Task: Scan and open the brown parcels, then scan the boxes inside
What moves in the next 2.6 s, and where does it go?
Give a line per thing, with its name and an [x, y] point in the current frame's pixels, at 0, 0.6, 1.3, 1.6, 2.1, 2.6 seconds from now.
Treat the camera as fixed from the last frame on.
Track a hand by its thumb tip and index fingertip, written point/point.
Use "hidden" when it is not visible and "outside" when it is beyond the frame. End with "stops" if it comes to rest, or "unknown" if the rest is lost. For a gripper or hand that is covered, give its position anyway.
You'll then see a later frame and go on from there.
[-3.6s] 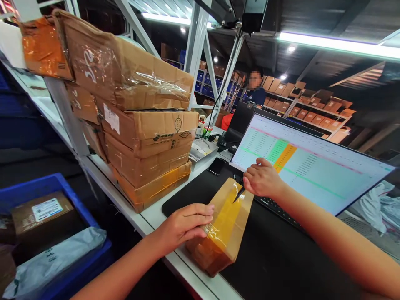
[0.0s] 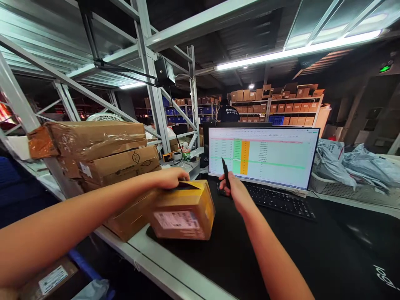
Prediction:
brown parcel with yellow tape: [183, 212] [194, 225] [192, 222] [192, 222] stops
black utility knife: [226, 173] [230, 237] [237, 234] [225, 241] [262, 211] hidden
left hand: [175, 189]/[187, 190] [192, 218]/[190, 212] [195, 234]/[193, 212] [197, 231]/[194, 211] [193, 237]/[192, 210] [197, 222]/[193, 205]
right hand: [227, 172]/[219, 180] [237, 237]/[235, 234] [246, 229]/[246, 225] [231, 242]/[232, 234] [270, 213]/[271, 214] unknown

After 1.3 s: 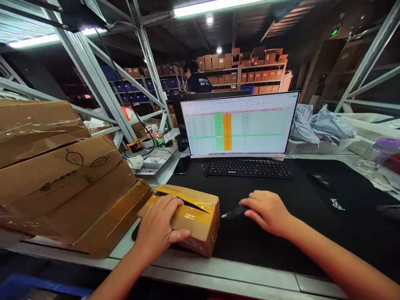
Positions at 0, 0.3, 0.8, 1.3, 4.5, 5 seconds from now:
black utility knife: [235, 213] [224, 225] [251, 183] hidden hidden hidden
left hand: [191, 233]/[182, 206] [193, 228]/[184, 204] [190, 235]/[180, 204] [190, 215]/[180, 198] [174, 232]/[175, 218] [175, 232]/[175, 217]
right hand: [244, 207]/[241, 202] [232, 226]/[230, 215] [259, 183]/[259, 184] unknown

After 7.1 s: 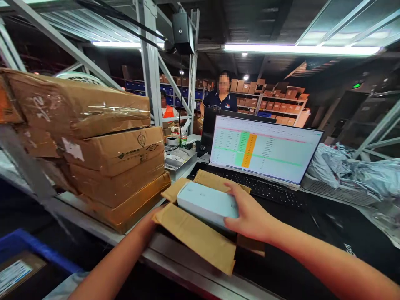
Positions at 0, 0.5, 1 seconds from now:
brown parcel with yellow tape: hidden [207, 233] [194, 202]
pale blue product box: [208, 203] [257, 183] [289, 191]
right hand: [226, 218]/[224, 184] [289, 189]/[282, 190] [313, 214]/[306, 205]

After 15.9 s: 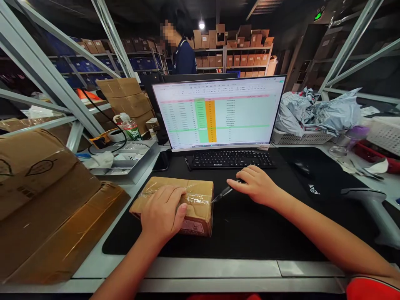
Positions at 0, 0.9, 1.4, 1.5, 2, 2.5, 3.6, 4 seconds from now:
black utility knife: [225, 193] [148, 184] [218, 190] [234, 196] [196, 166] [198, 166] [188, 171] [184, 172]
brown parcel with clear tape: [176, 205] [172, 214] [171, 212] [177, 209] [178, 208] [177, 207] [181, 208] [177, 213]
left hand: [185, 201]/[185, 192] [181, 221]/[176, 214] [184, 214]/[175, 214] [193, 214]/[179, 202] [192, 223]/[179, 199] [178, 214]/[169, 200] [185, 220]/[180, 196] [192, 232]/[181, 203]
right hand: [243, 183]/[228, 183] [160, 176]/[165, 176] [227, 187]/[225, 187] [244, 186]/[238, 186] [197, 189]/[198, 171] [198, 177]/[195, 167] [245, 184]/[238, 185] [184, 188]/[188, 171]

